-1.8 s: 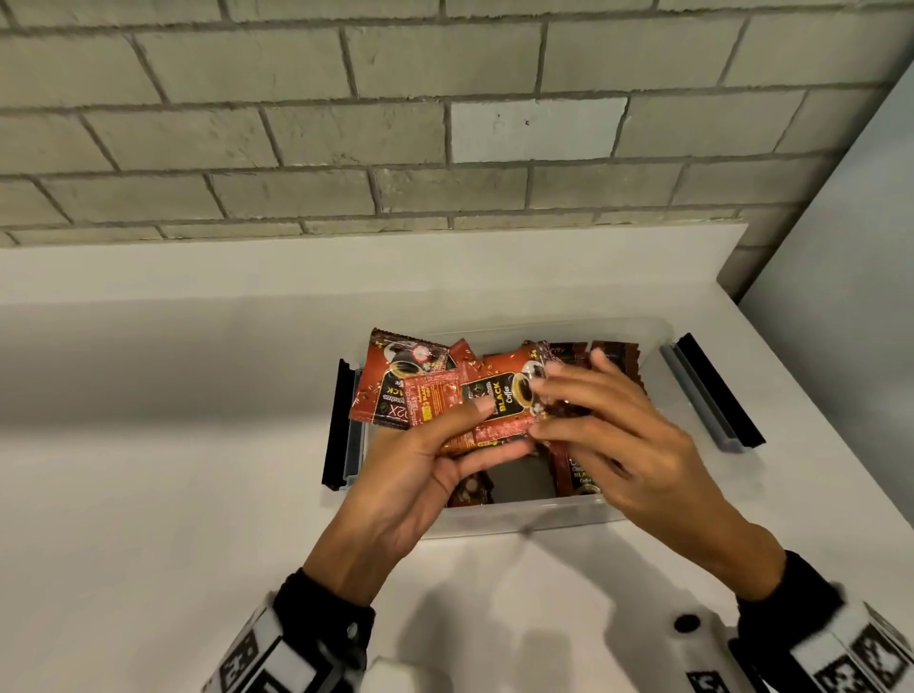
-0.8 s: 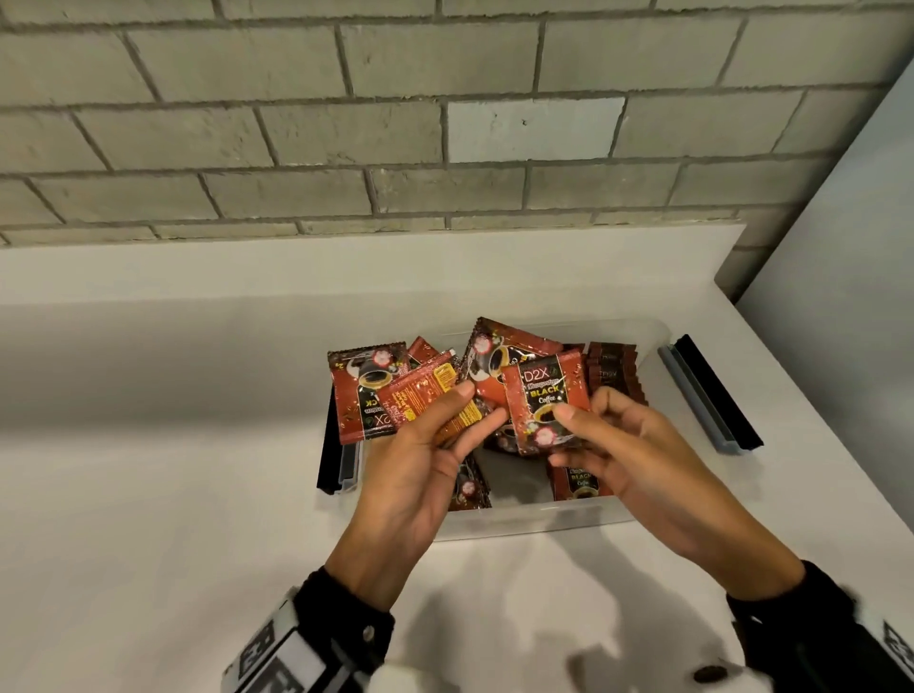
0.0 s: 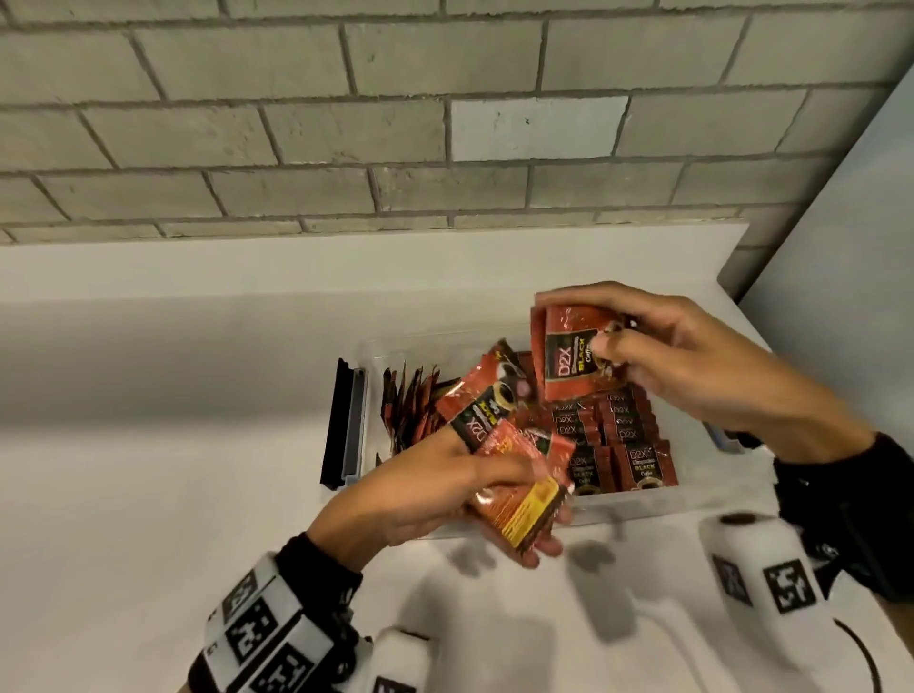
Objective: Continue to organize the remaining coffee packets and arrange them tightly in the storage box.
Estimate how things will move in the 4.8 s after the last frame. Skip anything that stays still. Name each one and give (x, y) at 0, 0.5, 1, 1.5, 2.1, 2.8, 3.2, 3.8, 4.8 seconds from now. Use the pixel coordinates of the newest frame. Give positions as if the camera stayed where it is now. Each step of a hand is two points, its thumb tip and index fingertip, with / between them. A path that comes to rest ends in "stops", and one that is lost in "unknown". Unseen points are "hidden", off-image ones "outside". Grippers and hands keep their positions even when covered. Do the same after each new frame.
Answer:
bunch of red coffee packets: (571, 353) (531, 422) (553, 402) (531, 399) (533, 402) (533, 391) (535, 411) (582, 393) (549, 351)
left hand: (548, 473)/(566, 460) (528, 534)/(552, 514) (518, 466)/(531, 410) (510, 421)/(516, 376) (523, 421)/(517, 383) (518, 416)/(509, 372) (540, 442)/(545, 392) (507, 415)/(502, 399) (522, 358)/(511, 313)
right hand: (587, 338)/(546, 299) (524, 410)/(494, 389) (584, 371)/(562, 344) (566, 390)/(554, 357) (566, 396)/(543, 361) (583, 381)/(592, 362) (553, 405)/(530, 380) (595, 387)/(551, 376) (562, 351)/(537, 323)

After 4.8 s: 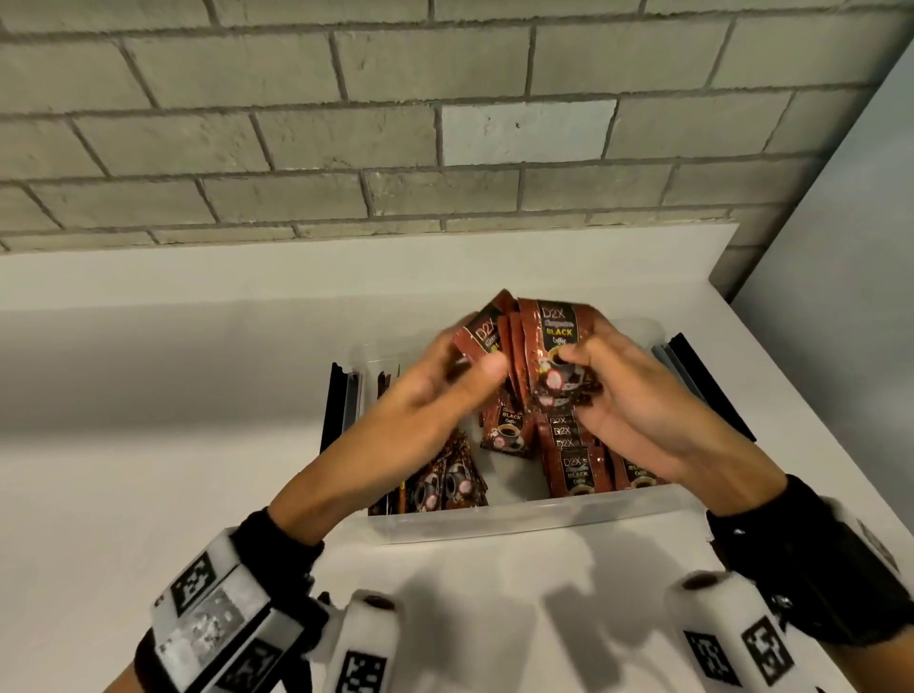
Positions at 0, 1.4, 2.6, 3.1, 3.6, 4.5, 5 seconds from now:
bunch of red coffee packets: (540, 351) (556, 304) (592, 313) (563, 349) (502, 422) (512, 447) (515, 452)
left hand: (512, 359)/(502, 315) (515, 416)/(515, 386) (506, 481)/(515, 433) (511, 479)/(510, 427) (478, 446)/(464, 417) (497, 499)/(461, 447) (494, 500)/(461, 460)
right hand: (553, 351)/(528, 325) (555, 323)/(542, 294) (591, 327)/(584, 299) (563, 361)/(554, 335) (499, 438)/(482, 391) (545, 400)/(528, 395) (549, 414)/(526, 405)

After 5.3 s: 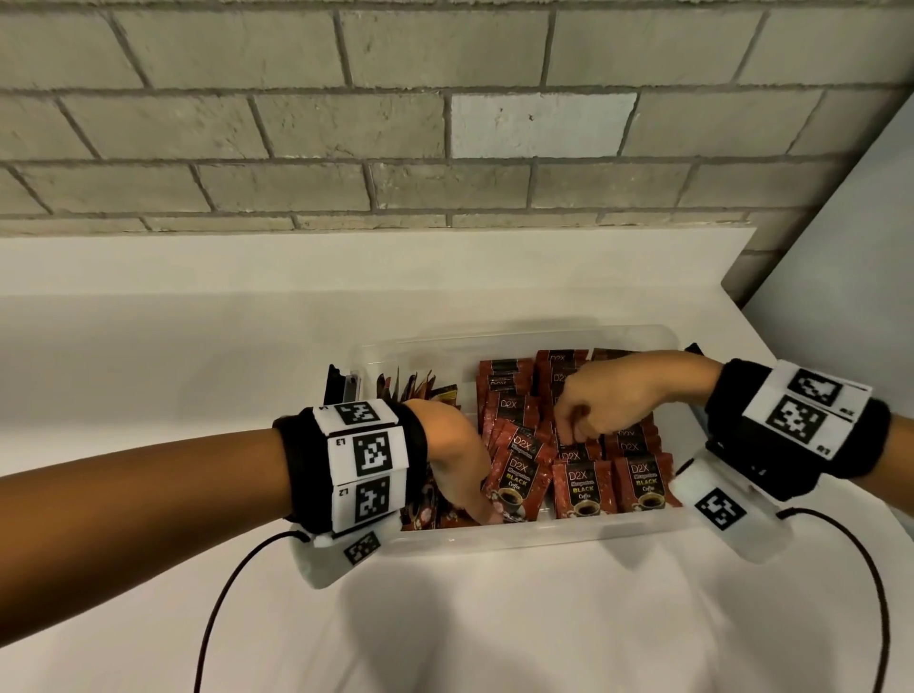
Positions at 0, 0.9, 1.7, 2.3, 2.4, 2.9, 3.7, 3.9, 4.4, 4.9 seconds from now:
bunch of red coffee packets: (518, 464) (518, 466) (512, 469) (511, 463) (510, 463) (502, 450) (501, 447) (502, 479) (508, 470) (507, 463)
left hand: (497, 515)/(461, 479) (504, 508)/(455, 485) (497, 518)/(507, 495) (505, 511)/(506, 483) (500, 507)/(497, 480) (474, 511)/(480, 499) (476, 517)/(484, 499) (477, 518)/(489, 500) (479, 515)/(501, 515) (480, 513)/(505, 508)
right hand: (575, 428)/(556, 438) (549, 431)/(545, 440) (519, 442)/(519, 445) (571, 474)/(541, 454) (566, 475)/(530, 454) (540, 488)/(524, 475) (535, 481)/(538, 470) (546, 438)/(548, 426) (570, 471)/(548, 465) (566, 464)/(566, 463)

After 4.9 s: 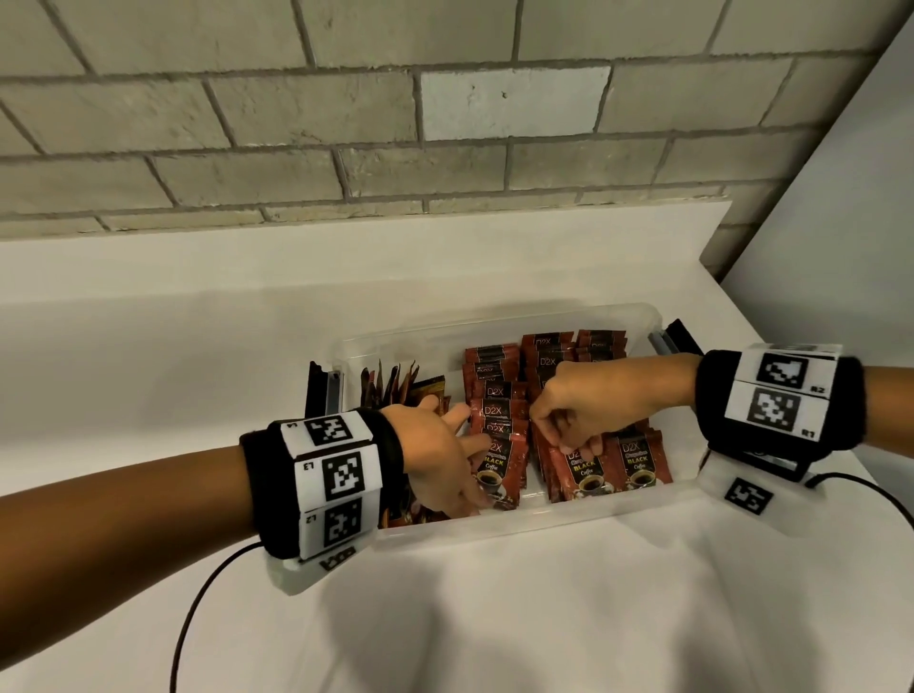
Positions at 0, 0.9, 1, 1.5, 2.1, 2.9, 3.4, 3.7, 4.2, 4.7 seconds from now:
bunch of red coffee packets: (498, 450) (500, 420) (501, 420) (508, 437) (506, 469) stops
bunch of red and yellow coffee packets: (408, 506) (408, 506) (408, 506) (408, 506) (339, 474) (306, 494) (229, 421) (219, 450) (249, 468) (439, 493)
left hand: (474, 503)/(499, 495) (497, 504)/(506, 453) (497, 502)/(507, 452) (492, 477)/(509, 451) (356, 456)/(384, 447) (392, 459)/(411, 458) (303, 339)/(309, 337) (256, 374)/(257, 368) (273, 388)/(271, 364) (466, 383)/(467, 360)
right hand: (557, 447)/(558, 446) (527, 368)/(509, 370) (530, 369)/(511, 370) (531, 362)/(513, 360) (422, 480)/(439, 481) (432, 484)/(426, 491) (430, 484)/(430, 486) (454, 449)/(450, 442) (474, 382)/(445, 360) (505, 385)/(478, 352)

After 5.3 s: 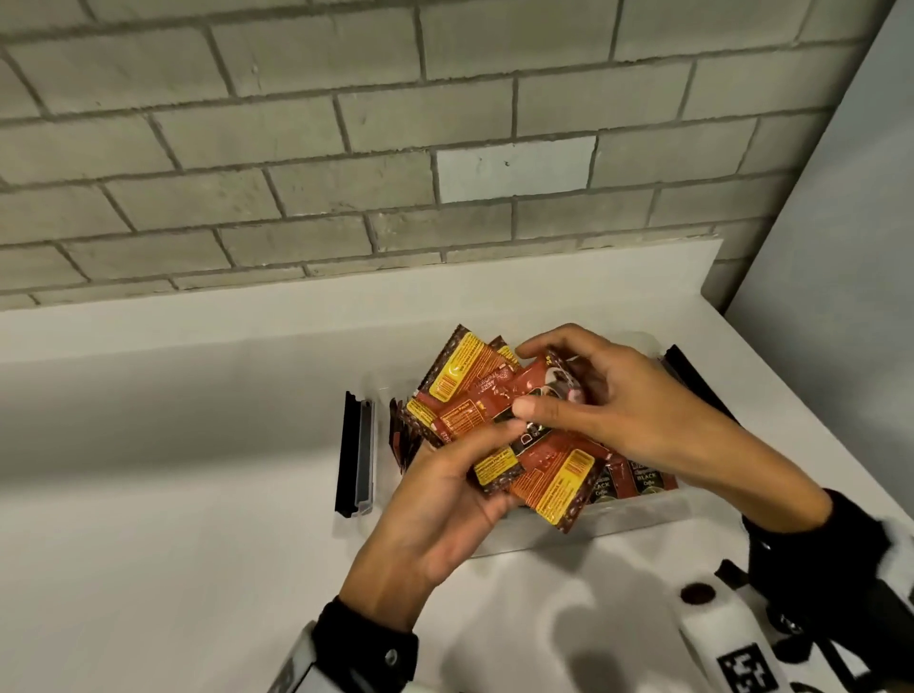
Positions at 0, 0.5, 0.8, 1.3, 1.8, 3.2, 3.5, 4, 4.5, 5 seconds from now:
bunch of red and yellow coffee packets: (500, 421) (478, 417) (465, 405) (463, 422) (467, 434) (492, 431) (511, 437) (507, 440) (509, 452) (525, 424)
left hand: (533, 432)/(535, 394) (498, 410)/(499, 383) (466, 392)/(506, 379) (455, 404)/(460, 388) (468, 407)/(486, 399) (488, 412)/(507, 420) (491, 434)/(491, 409) (516, 457)/(509, 415) (522, 470)/(527, 442) (505, 414)/(526, 327)
right hand: (520, 405)/(507, 355) (552, 389)/(585, 400) (487, 471)/(522, 441) (582, 381)/(563, 362) (533, 450)/(510, 418) (534, 449)/(518, 424) (551, 416)/(544, 358) (554, 395)/(556, 387) (509, 460)/(497, 396) (540, 386)/(520, 373)

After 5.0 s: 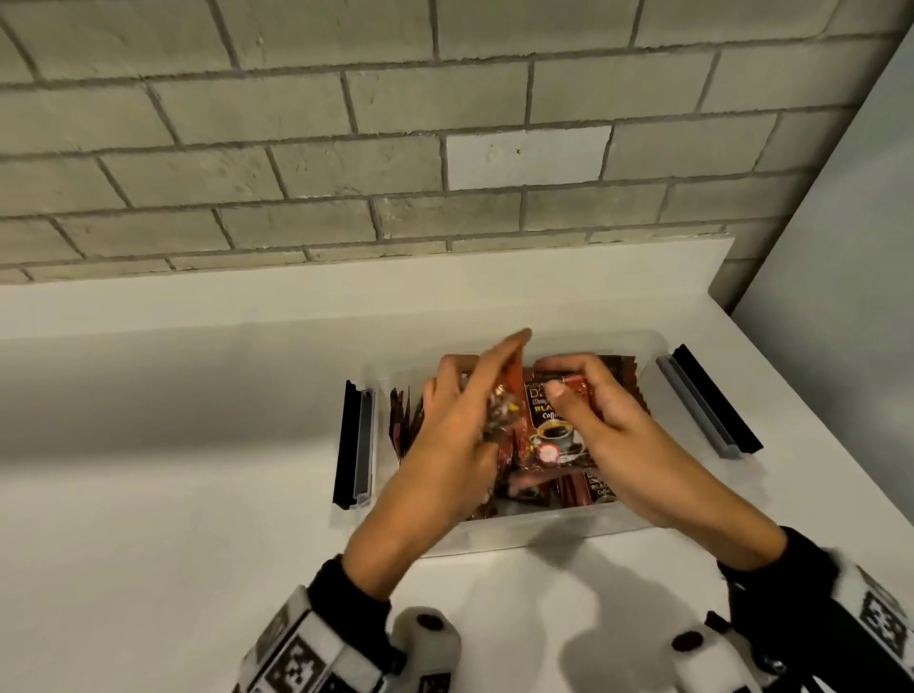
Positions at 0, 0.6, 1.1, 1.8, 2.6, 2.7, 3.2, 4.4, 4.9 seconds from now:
bunch of red and yellow coffee packets: (531, 421) (534, 417) (461, 389) (513, 421) (518, 416) (522, 418) (585, 384) (517, 402) (530, 403)
left hand: (511, 410)/(538, 322) (510, 399)/(461, 323) (480, 381)/(491, 363) (496, 428)/(487, 396) (501, 418)/(495, 389) (482, 398)/(483, 390) (471, 413)/(485, 397) (499, 403)/(471, 361) (489, 404)/(476, 376)
right hand: (549, 383)/(528, 368) (545, 427)/(537, 372) (554, 390)/(548, 349) (546, 396)/(524, 380) (569, 394)/(550, 383) (568, 396)/(553, 386) (579, 386)/(585, 352) (556, 390)/(531, 381) (570, 388)/(554, 369)

